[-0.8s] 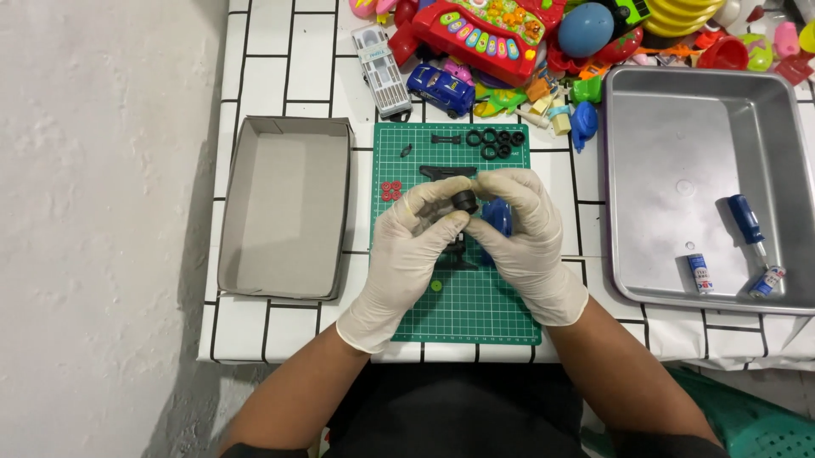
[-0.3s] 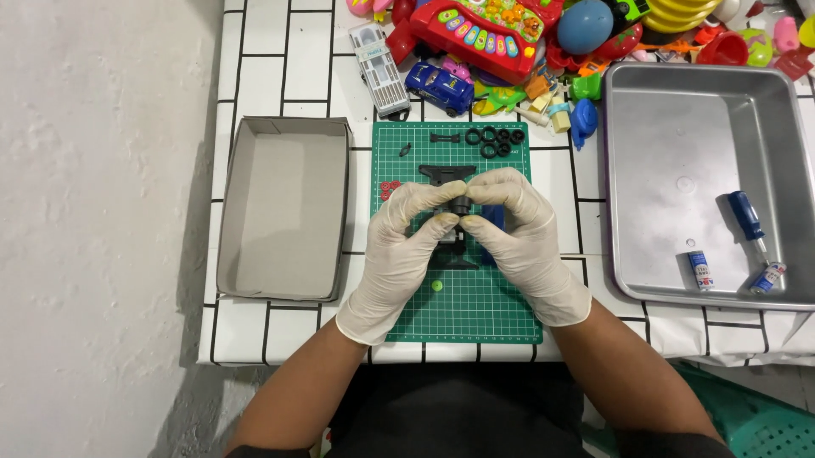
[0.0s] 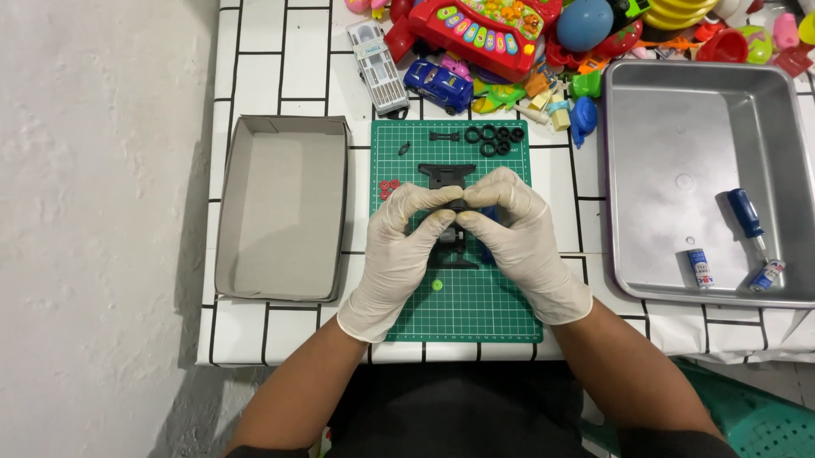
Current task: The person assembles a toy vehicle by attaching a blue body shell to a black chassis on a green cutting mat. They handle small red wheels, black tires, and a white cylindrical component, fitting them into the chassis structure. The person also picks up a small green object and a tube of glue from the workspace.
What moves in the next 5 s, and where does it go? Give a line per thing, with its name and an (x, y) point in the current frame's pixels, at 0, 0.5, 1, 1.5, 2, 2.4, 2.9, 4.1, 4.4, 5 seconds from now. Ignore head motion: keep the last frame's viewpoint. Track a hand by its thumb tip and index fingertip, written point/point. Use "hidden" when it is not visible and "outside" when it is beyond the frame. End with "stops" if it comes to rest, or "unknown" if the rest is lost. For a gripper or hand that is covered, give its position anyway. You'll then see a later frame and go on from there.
black toy wheel with tire: (458, 206) (461, 190) (512, 165) hidden hidden hidden hidden (507, 168) stops
black rubber tire: (488, 149) (488, 149) (488, 149) (472, 144) (456, 140) (467, 155) (471, 154) (514, 140) (522, 163) hidden
black wheel rim: (502, 148) (502, 148) (502, 148) (499, 145) (496, 143) (476, 160) (478, 160) (519, 144) (526, 163) hidden
left hand: (462, 215)/(457, 192) (467, 193)/(461, 175) (474, 157)/(476, 147) (479, 145)/(481, 152) (453, 147)/(445, 119) (461, 157)/(467, 133) (477, 166)/(476, 135) (501, 137)/(505, 126) (470, 143)/(470, 126) (473, 144)/(472, 123)
right hand: (459, 216)/(468, 201) (455, 202)/(462, 170) (510, 173)/(511, 151) (506, 156)/(506, 143) (488, 147)/(500, 121) (468, 171)/(481, 142) (477, 166)/(491, 129) (510, 155)/(521, 126) (517, 173)/(515, 149) (529, 160)/(522, 132)

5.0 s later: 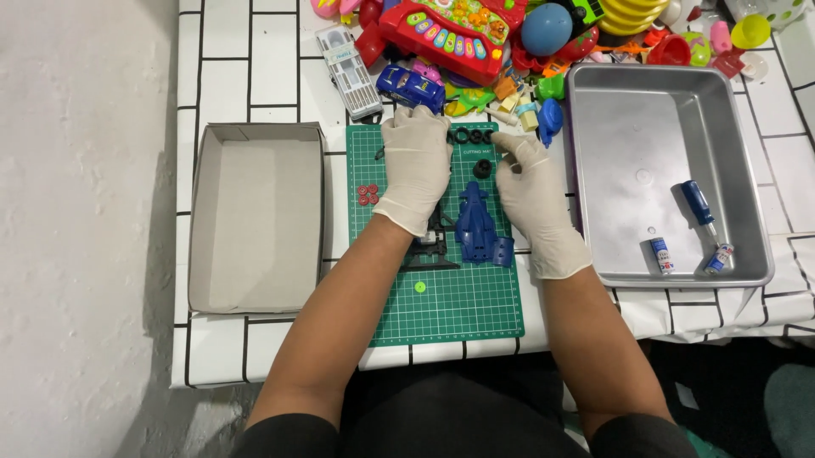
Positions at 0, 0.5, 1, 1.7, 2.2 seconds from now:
black rubber tire: (445, 140) (443, 142) (450, 156) (456, 155) (464, 158)
black wheel rim: (490, 136) (496, 138) (462, 157) (463, 157) (468, 162)
left hand: (446, 147)/(444, 127) (452, 154)/(447, 125) (455, 167)/(452, 133) (454, 163)/(453, 131) (463, 170)/(456, 136)
right hand: (501, 161)/(492, 135) (494, 140)/(496, 120) (451, 169)/(465, 138) (462, 165)/(474, 131) (470, 166)/(475, 141)

